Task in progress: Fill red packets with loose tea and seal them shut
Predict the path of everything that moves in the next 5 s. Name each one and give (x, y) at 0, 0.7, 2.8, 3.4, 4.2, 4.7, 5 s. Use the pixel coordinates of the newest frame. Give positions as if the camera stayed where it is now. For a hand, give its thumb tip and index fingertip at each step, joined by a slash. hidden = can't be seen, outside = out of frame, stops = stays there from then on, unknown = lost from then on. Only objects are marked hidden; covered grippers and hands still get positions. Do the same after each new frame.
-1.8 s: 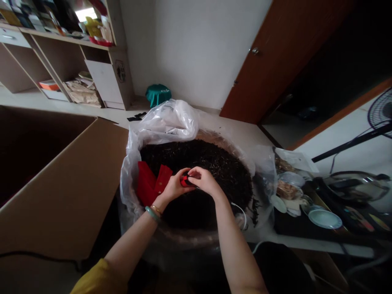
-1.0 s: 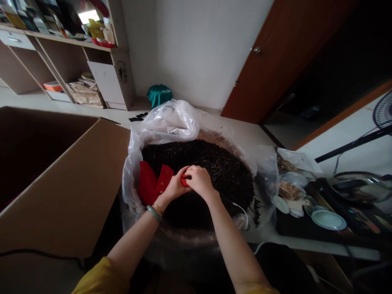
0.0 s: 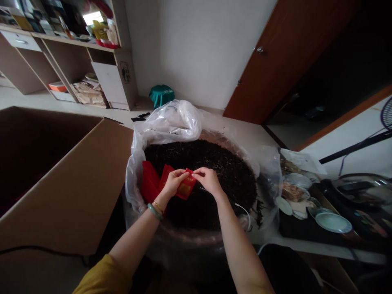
left hand: (190, 173)/(189, 174) (196, 187)/(191, 183) (180, 196)/(179, 198) (187, 183)/(192, 171) (186, 176)/(182, 167) (183, 175)/(184, 176) (181, 182)/(185, 183)
right hand: (193, 174)/(191, 174) (197, 184)/(198, 182) (187, 200)/(188, 198) (194, 181)/(193, 181) (199, 180)/(195, 179) (189, 207)/(184, 193) (195, 205)/(189, 201)

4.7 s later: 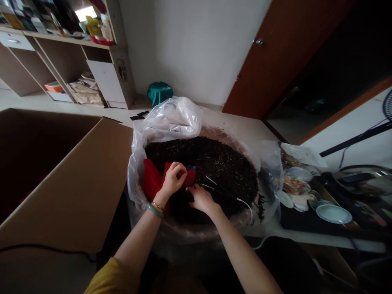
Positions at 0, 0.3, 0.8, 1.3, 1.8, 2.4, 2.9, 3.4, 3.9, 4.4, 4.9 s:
red tea packet with gold label: (189, 177) (189, 180) (190, 180) (189, 182) (191, 182) (195, 184) (196, 185) (196, 185) (194, 184) (194, 184) (193, 181)
left hand: (184, 172)/(185, 173) (182, 178)/(187, 180) (185, 179)/(189, 181) (186, 180)/(188, 178) (190, 183)/(191, 166) (194, 184)/(194, 170) (195, 185)/(193, 178) (196, 186)/(194, 179) (196, 185)/(193, 179) (194, 181)/(192, 176) (191, 176)/(187, 173)
right hand: (191, 203)/(186, 190) (197, 201)/(191, 198) (196, 175)/(192, 171) (195, 179)/(191, 180) (196, 181)/(191, 183) (196, 174)/(193, 169) (204, 188)/(199, 183) (213, 194)/(211, 194) (197, 186)/(197, 187) (199, 182)/(200, 185) (197, 175)/(197, 167)

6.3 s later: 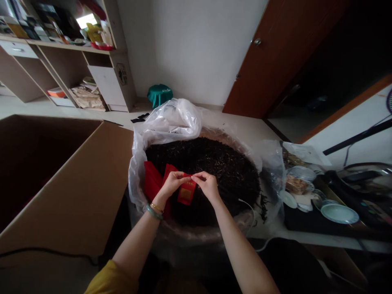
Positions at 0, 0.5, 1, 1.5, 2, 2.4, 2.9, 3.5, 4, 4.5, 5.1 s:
red tea packet with gold label: (187, 190) (185, 187) (187, 193) (186, 192) (186, 188) (186, 190) (186, 191) (186, 191) (184, 188) (187, 188) (187, 182)
black corded heat sealer: (225, 194) (225, 194) (225, 194) (225, 194) (218, 184) (200, 177) (197, 177) (197, 178) (199, 176) (213, 178) (213, 180)
left hand: (192, 178)/(189, 181) (195, 188)/(195, 186) (194, 185)/(192, 185) (198, 192)/(196, 189) (195, 185)/(195, 180) (197, 189)/(195, 184) (198, 190)/(194, 186) (197, 190)/(195, 185) (194, 179)/(192, 181) (188, 171)/(188, 177) (185, 169)/(185, 174)
right hand: (192, 176)/(192, 177) (191, 174)/(191, 176) (190, 178)/(189, 177) (192, 172)/(190, 173) (216, 189)/(216, 178) (196, 184)/(195, 173) (195, 180)/(192, 174) (195, 182)/(193, 175) (197, 180)/(196, 172) (208, 177)/(208, 171) (200, 170)/(197, 173)

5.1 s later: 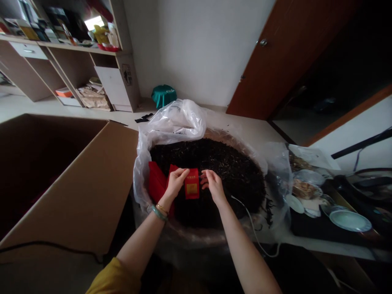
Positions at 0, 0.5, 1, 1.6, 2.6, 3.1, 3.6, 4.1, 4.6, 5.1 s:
red tea packet with gold label: (192, 184) (183, 158) (170, 158) stops
red tea packet with gold label: (172, 171) (175, 175) (178, 178) (195, 175) (195, 195) (194, 190) (202, 185) (201, 190) (201, 192) (202, 197)
left hand: (190, 170)/(189, 175) (175, 164)/(170, 166) (170, 165)/(165, 167) (184, 168)/(184, 167) (196, 182)/(198, 178) (197, 183)/(200, 176) (199, 182)/(198, 184) (199, 187)/(198, 189) (196, 189)/(197, 190) (202, 190)/(201, 193)
right hand: (205, 171)/(201, 174) (176, 199)/(172, 185) (177, 195)/(174, 184) (207, 173)/(205, 173) (203, 184)/(197, 177) (201, 182)/(202, 189) (209, 185)/(204, 187) (208, 190)/(204, 196) (198, 196)/(201, 198) (194, 201)/(196, 202)

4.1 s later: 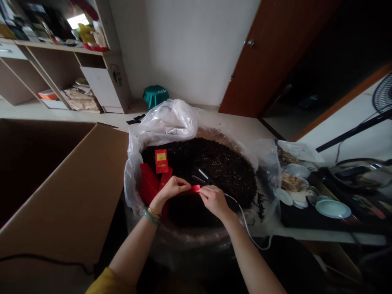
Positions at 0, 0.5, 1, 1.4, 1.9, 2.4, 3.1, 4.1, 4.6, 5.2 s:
red tea packet with gold label: (192, 189) (192, 192) (194, 196) (200, 184) (195, 188) (193, 185) (185, 176) stops
pinch of dark tea leaves: hidden hidden hidden hidden hidden hidden hidden (194, 195) (201, 163) (193, 170)
left hand: (192, 187)/(191, 189) (189, 189)/(190, 190) (194, 189)/(193, 192) (193, 191)/(197, 174) (192, 193)/(198, 180) (190, 191)/(195, 178) (186, 181)/(186, 171) stops
right hand: (200, 190)/(196, 196) (190, 196)/(194, 197) (187, 201)/(190, 202) (201, 181)/(192, 182) (198, 178)/(187, 182) (199, 173)/(189, 186) (186, 209)/(188, 186) (196, 200)/(190, 196) (197, 164)/(196, 160) (192, 171)/(188, 164)

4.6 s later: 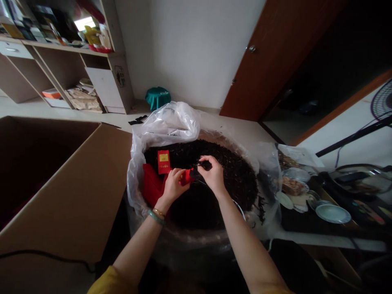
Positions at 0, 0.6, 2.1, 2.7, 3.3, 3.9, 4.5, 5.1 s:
red tea packet with gold label: (186, 176) (186, 176) (184, 177) (185, 177) (186, 180) (187, 180) (188, 180) (191, 183)
pinch of dark tea leaves: (205, 165) (196, 172) (205, 175) (191, 171) hidden hidden hidden hidden
left hand: (187, 182)/(187, 171) (188, 182)/(186, 171) (188, 182)/(185, 171) (188, 182)/(185, 171) (188, 186)/(189, 170) (178, 178)/(181, 173) (190, 187)/(191, 170) (195, 191)/(194, 182)
right hand: (200, 165)/(199, 162) (195, 172)/(191, 165) (203, 180)/(199, 174) (193, 172)/(185, 165) (190, 184)/(188, 186) (186, 188)/(185, 192) (194, 183)/(192, 184) (195, 184)/(194, 185)

